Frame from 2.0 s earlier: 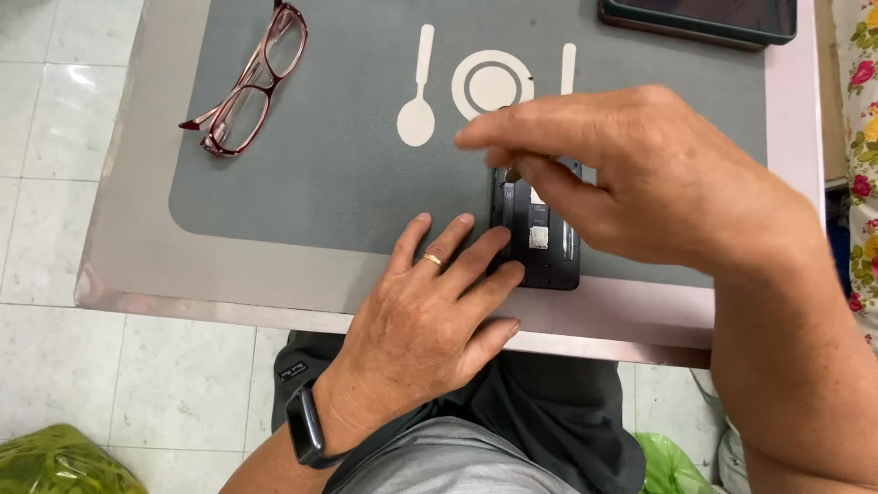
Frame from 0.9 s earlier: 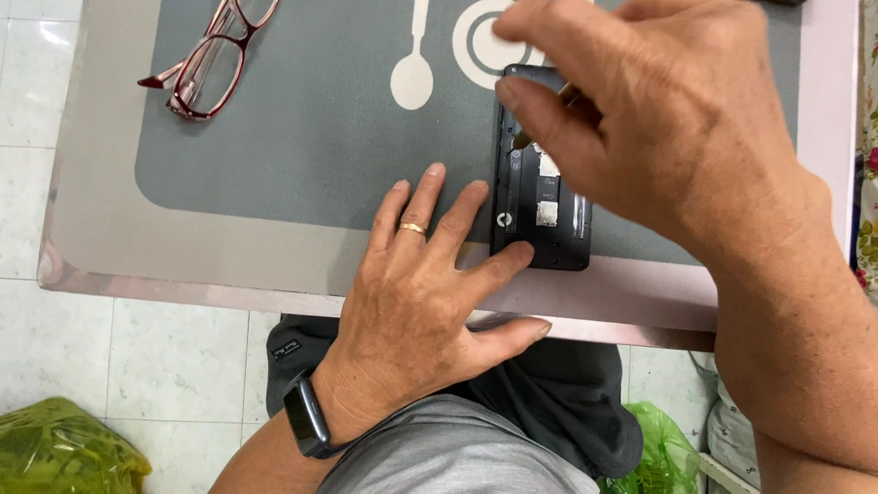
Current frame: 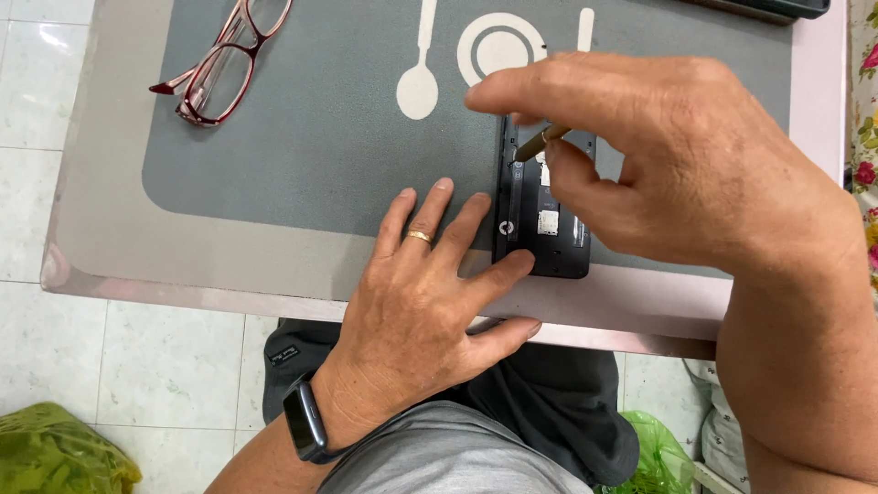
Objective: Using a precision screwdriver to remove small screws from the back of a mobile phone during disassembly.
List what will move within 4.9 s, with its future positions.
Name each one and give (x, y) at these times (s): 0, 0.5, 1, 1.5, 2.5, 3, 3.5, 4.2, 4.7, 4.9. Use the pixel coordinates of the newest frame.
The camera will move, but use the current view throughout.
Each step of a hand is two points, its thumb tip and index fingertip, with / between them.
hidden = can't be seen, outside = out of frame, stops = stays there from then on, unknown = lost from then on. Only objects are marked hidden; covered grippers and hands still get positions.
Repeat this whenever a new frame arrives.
gold precision screwdriver: (551, 134) (567, 115) (569, 111) (562, 123) (555, 124) (564, 119) (543, 141) (556, 123) stops
right hand: (580, 140)/(477, 102) (531, 108)/(503, 67) (534, 97)/(513, 71) (576, 110)/(500, 78) (546, 111)/(490, 85) (537, 109)/(508, 74) (554, 134)/(477, 107) (533, 119)/(491, 69) (545, 98)/(506, 82) (545, 96)/(499, 79)

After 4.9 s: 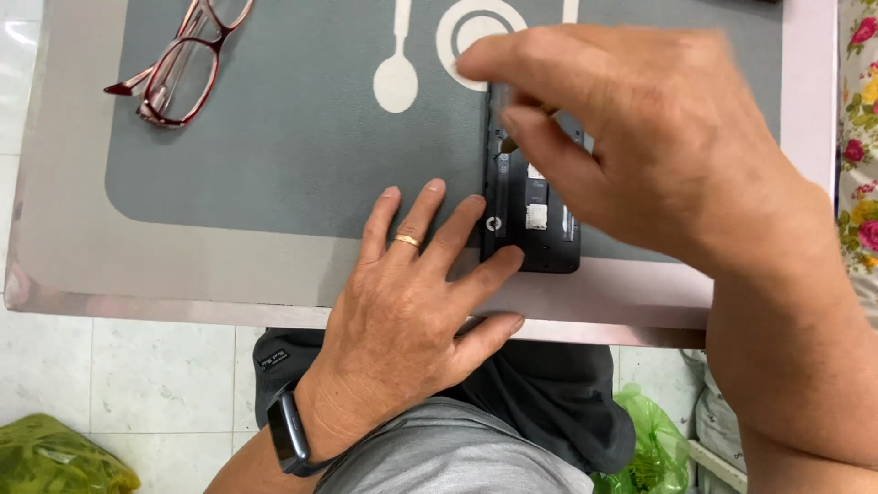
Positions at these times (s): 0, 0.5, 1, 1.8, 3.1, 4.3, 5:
gold precision screwdriver: (546, 111) (535, 128) (538, 130) hidden outside (680, 67) (680, 268)
left hand: (522, 314)/(513, 257) (518, 311)/(513, 257) (522, 312)/(507, 246) (518, 312)/(499, 240) (527, 296)/(502, 235) (505, 277)/(500, 233) (512, 265)/(495, 227)
right hand: (526, 85)/(477, 69) (517, 127)/(459, 91) (538, 116)/(471, 90) (526, 111)/(475, 75) outside (701, 52)/(722, 40) (690, 260)/(753, 208)

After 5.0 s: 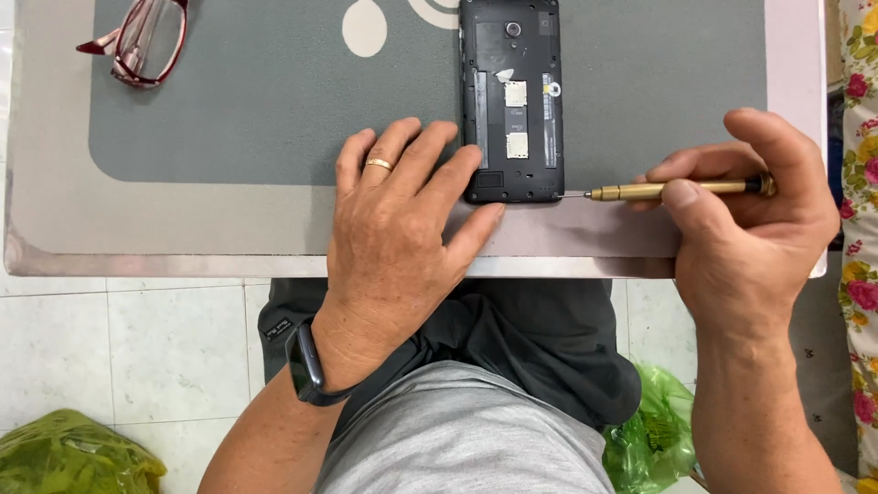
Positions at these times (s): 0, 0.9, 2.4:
gold precision screwdriver: (665, 191) (658, 202) (577, 177)
right hand: (675, 182)/(734, 116) (660, 180)/(715, 133) (536, 180)/(526, 130)

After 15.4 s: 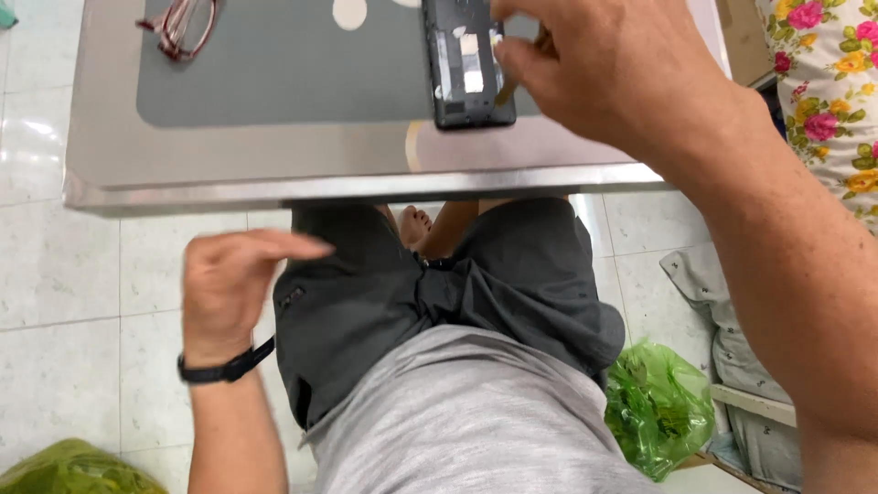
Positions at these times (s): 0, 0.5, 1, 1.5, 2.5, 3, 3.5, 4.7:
gold precision screwdriver: (532, 55) hidden hidden hidden (511, 47) stops
left hand: (265, 235)/(293, 246) (298, 202)/(310, 198) (321, 222)/(332, 223) (278, 262)/(282, 260) (451, 143)/(448, 76) (480, 185)/(460, 85) (474, 190)/(459, 89) (463, 208)/(457, 93)
right hand: (520, 43)/(512, 28) (512, 46)/(478, 29) (486, 43)/(471, 26) (506, 47)/(448, 12) (483, 34)/(469, 5) (490, 37)/(470, 1) (505, 49)/(443, 8) (507, 38)/(470, 11)

